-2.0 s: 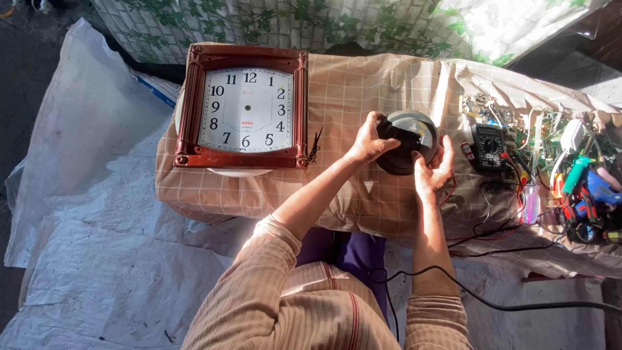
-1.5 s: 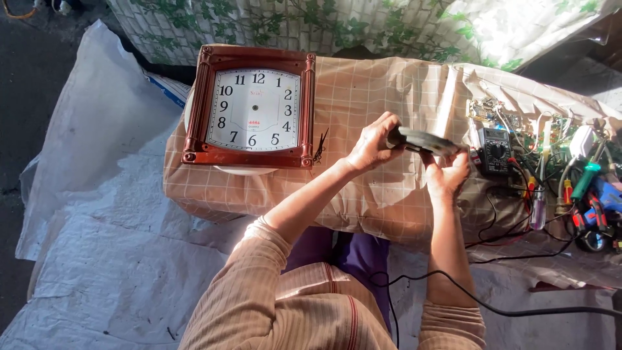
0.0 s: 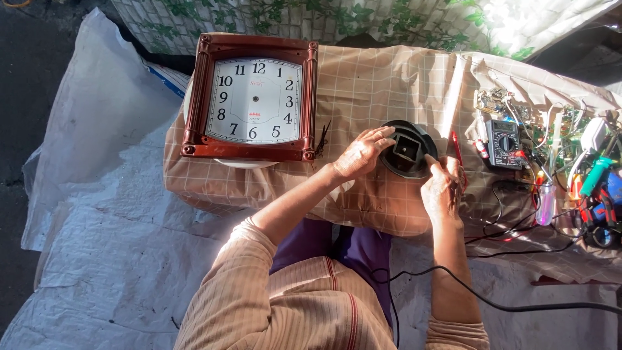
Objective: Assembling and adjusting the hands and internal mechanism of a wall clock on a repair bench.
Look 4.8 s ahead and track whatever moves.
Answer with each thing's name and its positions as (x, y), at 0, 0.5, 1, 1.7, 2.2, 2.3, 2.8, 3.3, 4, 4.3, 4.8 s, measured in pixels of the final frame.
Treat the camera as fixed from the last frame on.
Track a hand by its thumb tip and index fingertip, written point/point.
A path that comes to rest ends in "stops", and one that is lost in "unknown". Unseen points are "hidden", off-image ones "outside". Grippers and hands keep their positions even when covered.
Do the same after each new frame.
red-brown square wall clock: (256, 99) (256, 99) (256, 99) (260, 95) (259, 98) (259, 98) (261, 96) (294, 96) (437, 126) (494, 171) (418, 167)
left hand: (380, 146)/(393, 143) (400, 161)/(403, 135) (401, 166)/(405, 133) (207, 110)/(187, 106) (209, 119)/(199, 117) (209, 120)/(199, 116) (208, 121)/(192, 106) (239, 123)/(221, 103) (333, 110)/(366, 117) (364, 129)/(382, 131) (353, 119)/(372, 136)
right hand: (435, 171)/(422, 156) (430, 166)/(422, 149) (408, 158)/(419, 139) (308, 135)/(325, 122) (297, 138)/(316, 128) (295, 140)/(313, 130) (305, 138)/(316, 130) (339, 139)/(351, 133) (480, 201)/(490, 185) (528, 252)/(533, 236) (466, 223)/(467, 212)

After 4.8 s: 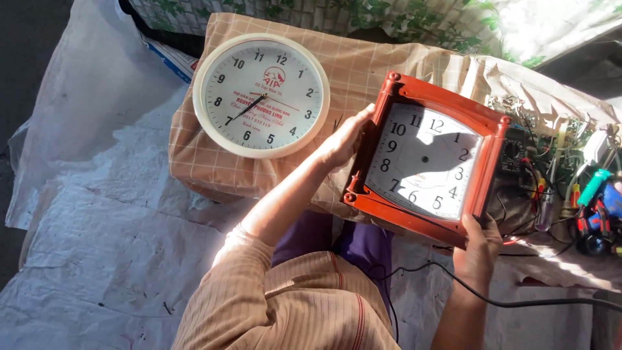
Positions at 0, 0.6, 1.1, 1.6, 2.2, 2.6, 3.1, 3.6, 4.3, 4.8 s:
red-brown square wall clock: (426, 159) (499, 166) (432, 157) (414, 152) stops
left hand: (370, 106)/(386, 126) (374, 126)/(380, 116) (399, 123)/(391, 99) (378, 128)/(378, 94) (379, 129)/(379, 94) (379, 128)/(381, 94) (376, 135)/(377, 105) (377, 137)/(376, 105) (382, 165)/(377, 122) (368, 152)/(366, 127)
right hand: (470, 218)/(472, 207) (525, 242)/(524, 236) (473, 218)/(475, 212) (451, 200)/(459, 198) (451, 200)/(459, 198) (448, 200)/(463, 195) (458, 206)/(469, 195) (460, 205)/(472, 194) (414, 178)/(428, 158) (416, 178)/(429, 157)

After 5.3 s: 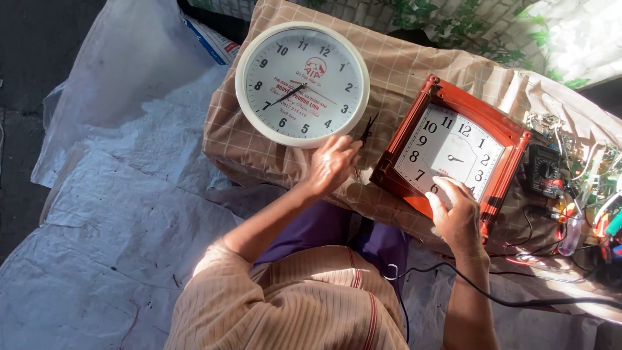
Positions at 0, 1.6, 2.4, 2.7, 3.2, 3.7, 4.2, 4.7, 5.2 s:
left hand: (358, 154)/(361, 143) (360, 162)/(356, 164) (380, 172)/(375, 151) (395, 158)/(386, 140) (409, 144)/(406, 143) (412, 144)/(412, 150) (404, 150)/(405, 150) (407, 147)/(406, 150) (421, 117)/(427, 124)
right hand: (431, 192)/(436, 176) (374, 138)/(371, 135) (396, 130)/(395, 124) (482, 180)/(495, 169) (500, 205)/(508, 198) (494, 200)/(503, 197) (493, 201)/(492, 193) (495, 198)/(489, 194) (495, 200)/(488, 200)

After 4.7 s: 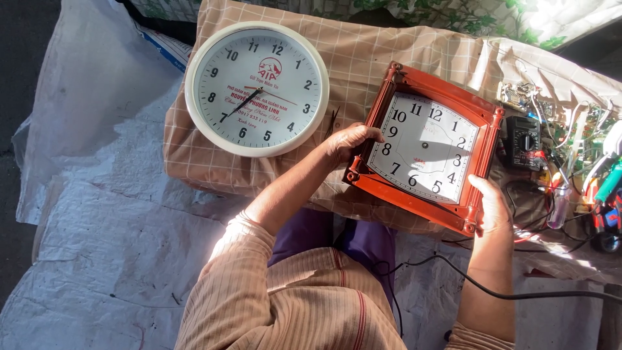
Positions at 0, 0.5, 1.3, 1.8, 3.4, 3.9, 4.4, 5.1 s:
left hand: (379, 138)/(379, 140) (384, 107)/(397, 111) (304, 160)/(299, 130) (252, 142)/(232, 116) (330, 132)/(334, 127) (335, 111)/(333, 114) (355, 172)/(369, 164) (345, 193)/(337, 165)
right hand: (475, 178)/(470, 174) (476, 180)/(470, 180) (491, 177)/(502, 165) (348, 144)/(343, 129) (373, 118)/(366, 116) (370, 132)/(370, 128) (376, 143)/(374, 142) (352, 150)/(344, 141)

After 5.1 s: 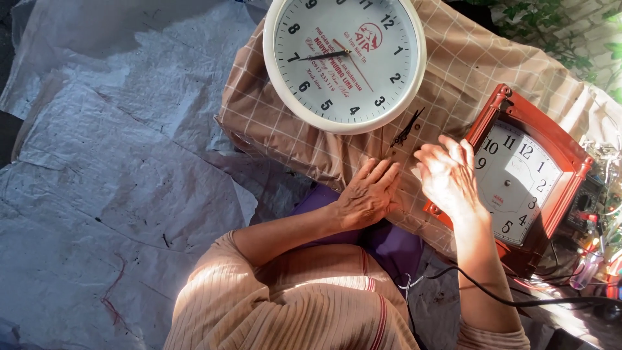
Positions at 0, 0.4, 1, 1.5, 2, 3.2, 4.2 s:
black clock hands: (406, 128) (420, 126) (421, 132) stops
left hand: (400, 205)/(400, 173) (395, 201)/(393, 172) (398, 192)/(393, 164) (397, 188)/(398, 161) (432, 197)/(440, 164) (434, 129)/(427, 135) (447, 150)/(452, 143)
right hand: (420, 162)/(414, 150) (427, 150)/(417, 142) (428, 157)/(422, 147) (457, 153)/(446, 143) (524, 246)/(531, 237) (534, 274)/(525, 266) (541, 262)/(539, 252)

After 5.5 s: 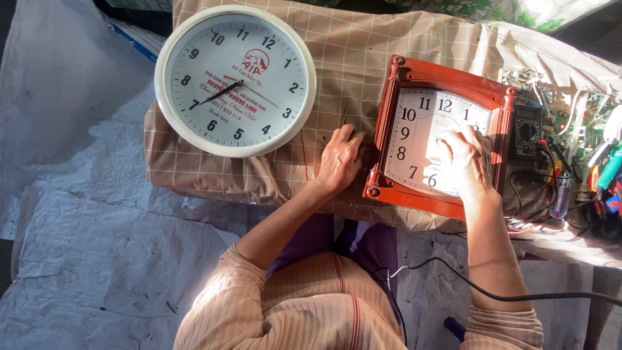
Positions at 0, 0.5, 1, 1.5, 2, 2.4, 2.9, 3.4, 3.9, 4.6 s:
left hand: (363, 153)/(364, 136) (343, 136)/(350, 121) (353, 136)/(349, 132) (379, 135)/(379, 135) (429, 153)/(427, 153) (449, 143)/(447, 145) (448, 142)/(447, 145) (448, 144)/(449, 147) (451, 148)/(451, 142) (385, 145)/(379, 121)
right hand: (444, 140)/(440, 137) (453, 185)/(452, 174) (445, 196)/(450, 191) (452, 195)/(453, 190) (450, 153)/(450, 149) (449, 150)/(462, 143) (458, 153)/(458, 142) (462, 149)/(464, 145) (459, 150)/(460, 148) (439, 148)/(439, 147)

